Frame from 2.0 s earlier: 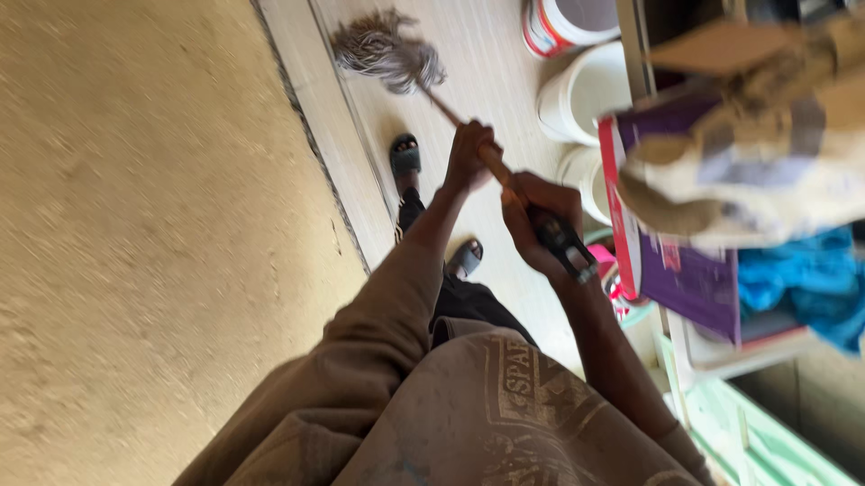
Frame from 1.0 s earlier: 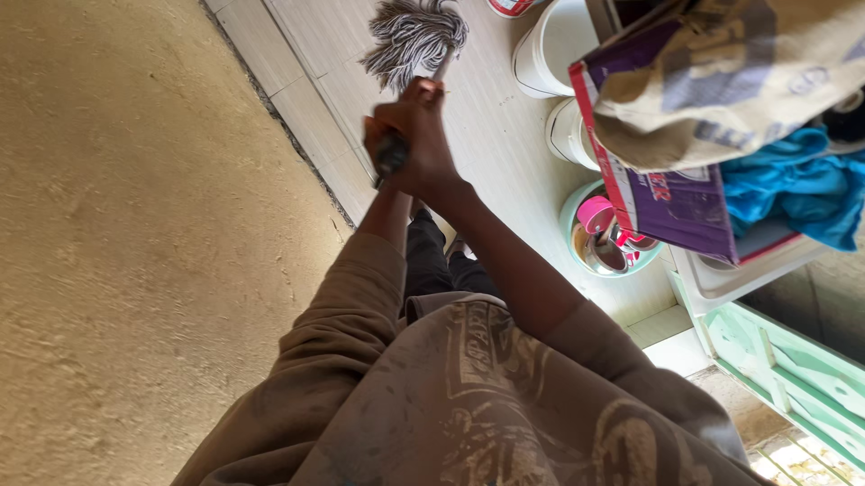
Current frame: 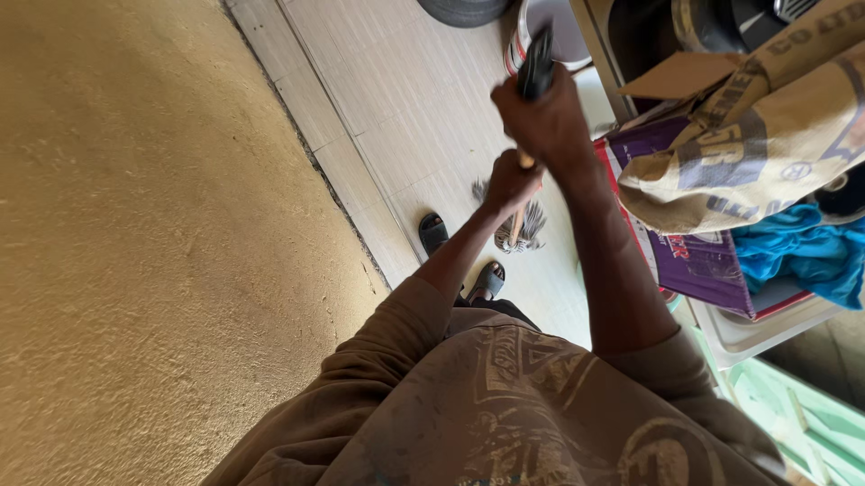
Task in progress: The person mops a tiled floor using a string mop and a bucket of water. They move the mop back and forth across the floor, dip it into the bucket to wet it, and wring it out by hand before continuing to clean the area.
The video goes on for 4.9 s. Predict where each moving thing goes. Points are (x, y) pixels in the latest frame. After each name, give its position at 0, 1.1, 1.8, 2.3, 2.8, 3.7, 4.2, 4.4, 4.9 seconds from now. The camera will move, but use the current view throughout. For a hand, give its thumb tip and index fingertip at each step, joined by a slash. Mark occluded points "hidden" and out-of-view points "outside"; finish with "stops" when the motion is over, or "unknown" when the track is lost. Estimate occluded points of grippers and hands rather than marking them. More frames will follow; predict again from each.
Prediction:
string mop with wooden handle: (524, 162) (425, 102) (531, 267) (604, 319) (549, 293) (528, 353) (644, 399) (668, 421) (599, 485)
left hand: (549, 159)/(542, 172) (450, 104)/(453, 109) (567, 251)/(557, 252) (622, 318)/(615, 316) (562, 303)/(564, 297) (570, 313)/(559, 313) (633, 363)/(615, 360) (659, 379)/(638, 372) (679, 404)/(661, 406)
right hand: (499, 89)/(515, 94) (433, 128)/(446, 141) (584, 314)/(588, 315) (647, 400)/(652, 405) (589, 382)/(593, 385) (609, 386)/(623, 399) (671, 421)/(681, 430) (719, 452)/(732, 455) outside

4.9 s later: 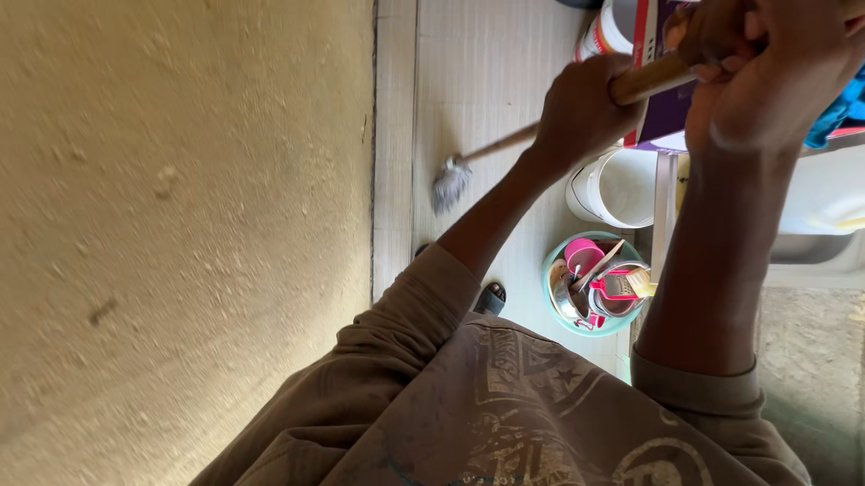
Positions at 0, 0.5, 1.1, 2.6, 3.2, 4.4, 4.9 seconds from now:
string mop with wooden handle: (527, 134) (497, 62) (541, 214) (571, 182) (602, 312) (589, 219) (605, 256)
left hand: (642, 88)/(622, 96) (546, 93)/(542, 86) (589, 254)/(585, 249) (571, 252)/(573, 250) (586, 325)/(597, 333) (577, 257)/(572, 243) (596, 305)/(597, 300)
right hand: outside/(762, 49) (558, 71)/(557, 97) (609, 221)/(605, 233) (620, 246)/(618, 241) (661, 417)/(664, 389) (585, 319)/(601, 286) (614, 386)/(626, 347)

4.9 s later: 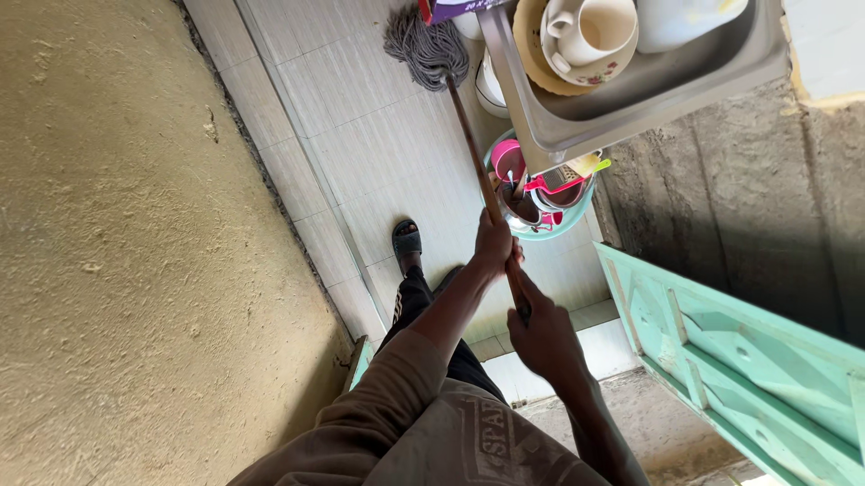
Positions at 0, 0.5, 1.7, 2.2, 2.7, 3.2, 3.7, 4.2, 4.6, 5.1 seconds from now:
string mop with wooden handle: (478, 165) (466, 134) (445, 102) (394, 175) (322, 119) (337, 58) (288, 66) (320, 51) (327, 74) (292, 33)
left hand: (503, 219)/(504, 213) (495, 185)/(488, 170) (480, 160)/(470, 137) (413, 210)/(416, 209) (222, 184)/(254, 163) (259, 107)/(264, 112) (213, 124)/(224, 128) (243, 104)/(256, 113) (235, 143)/(242, 153) (238, 107)/(233, 99)
right hand: (513, 316)/(520, 265) (498, 271)/(501, 219) (480, 234)/(478, 181) (402, 273)/(403, 255) (350, 134)/(342, 141) (364, 83)/(366, 88) (335, 111)/(338, 113) (356, 88)/(356, 86) (362, 114)/(370, 117) (334, 62)/(336, 66)

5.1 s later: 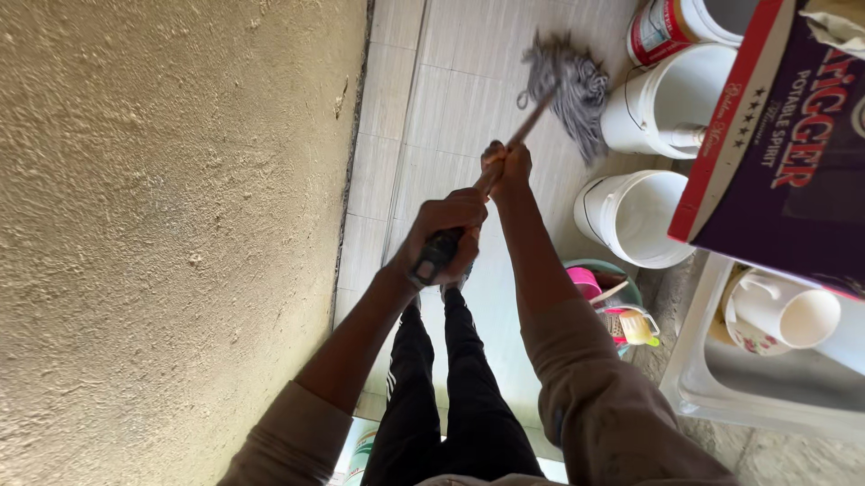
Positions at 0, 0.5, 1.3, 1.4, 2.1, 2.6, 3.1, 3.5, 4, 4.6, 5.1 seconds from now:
string mop with wooden handle: (519, 135) (448, 134) (366, 314) (354, 289) (460, 197) (478, 135) (550, 212) (536, 283) (514, 346) (499, 455) outside
left hand: (470, 236)/(473, 230) (423, 241)/(430, 246) (333, 255)/(336, 286) (271, 216)/(296, 242) (428, 279)/(430, 291) (435, 217)/(438, 226) (498, 286)/(494, 293) (476, 320)/(483, 335) (478, 425)/(462, 423) outside outside
right hand: (508, 143)/(507, 148) (433, 141)/(433, 144) (382, 275)/(364, 277) (387, 257)/(376, 288) (436, 247)/(433, 206) (433, 173)/(440, 172) (496, 226)/(509, 234) (484, 281)/(497, 283) (476, 322)/(485, 313) (425, 434)/(430, 420) (462, 479)/(478, 478)

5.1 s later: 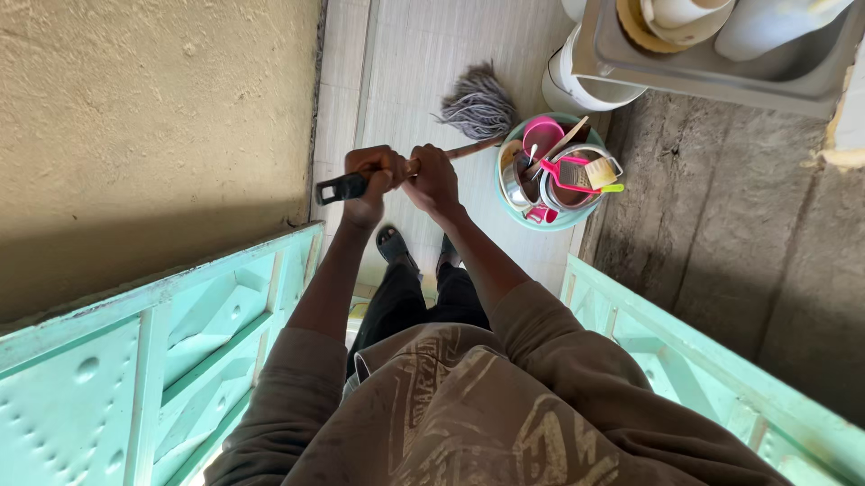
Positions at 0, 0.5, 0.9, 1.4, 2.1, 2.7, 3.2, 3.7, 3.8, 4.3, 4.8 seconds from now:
string mop with wooden handle: (459, 151) (401, 184) (374, 179) (350, 177) (310, 163) (295, 131) (236, 169) (238, 194) (257, 201) (258, 178) (257, 162)
left hand: (387, 177)/(381, 184) (344, 213)/(333, 218) (358, 171)/(348, 146) (368, 227)/(342, 173) (352, 169)/(345, 155) (309, 141)/(285, 105) (48, 350)/(89, 251) (172, 359)/(198, 321) (190, 382)/(220, 350) (234, 340)/(227, 301) (229, 281)/(231, 255)
right hand: (398, 165)/(414, 169) (357, 190)/(371, 194) (346, 190)/(359, 175) (347, 114)/(357, 120) (261, 0)/(334, 100) (276, 115)/(272, 124) (226, 183)/(228, 146) (296, 181)/(298, 190) (304, 187)/(312, 194) (299, 178)/(300, 186) (288, 162)/(284, 168)

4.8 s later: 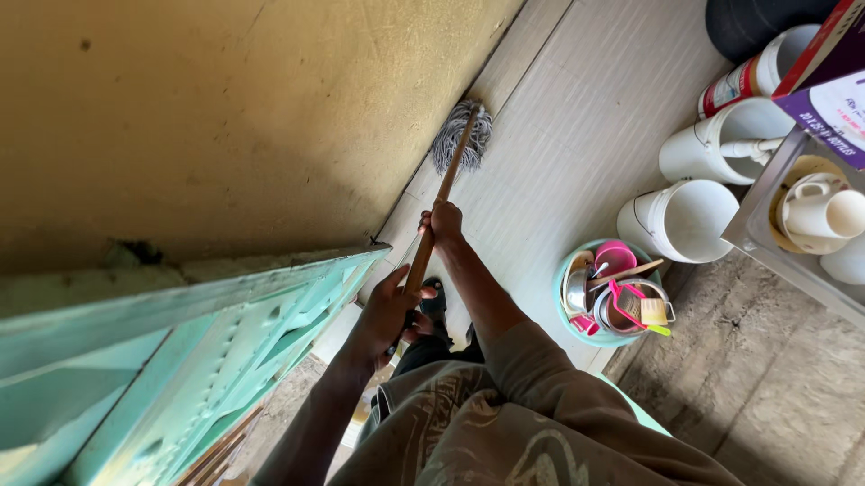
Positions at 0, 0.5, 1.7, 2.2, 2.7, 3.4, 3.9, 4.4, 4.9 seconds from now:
string mop with wooden handle: (442, 196) (473, 122) outside outside outside outside outside outside outside
left hand: (417, 291)/(409, 266) (442, 213)/(432, 190) outside outside outside outside outside outside outside
right hand: (439, 199)/(434, 203) (461, 146)/(462, 146) outside outside outside outside outside outside outside

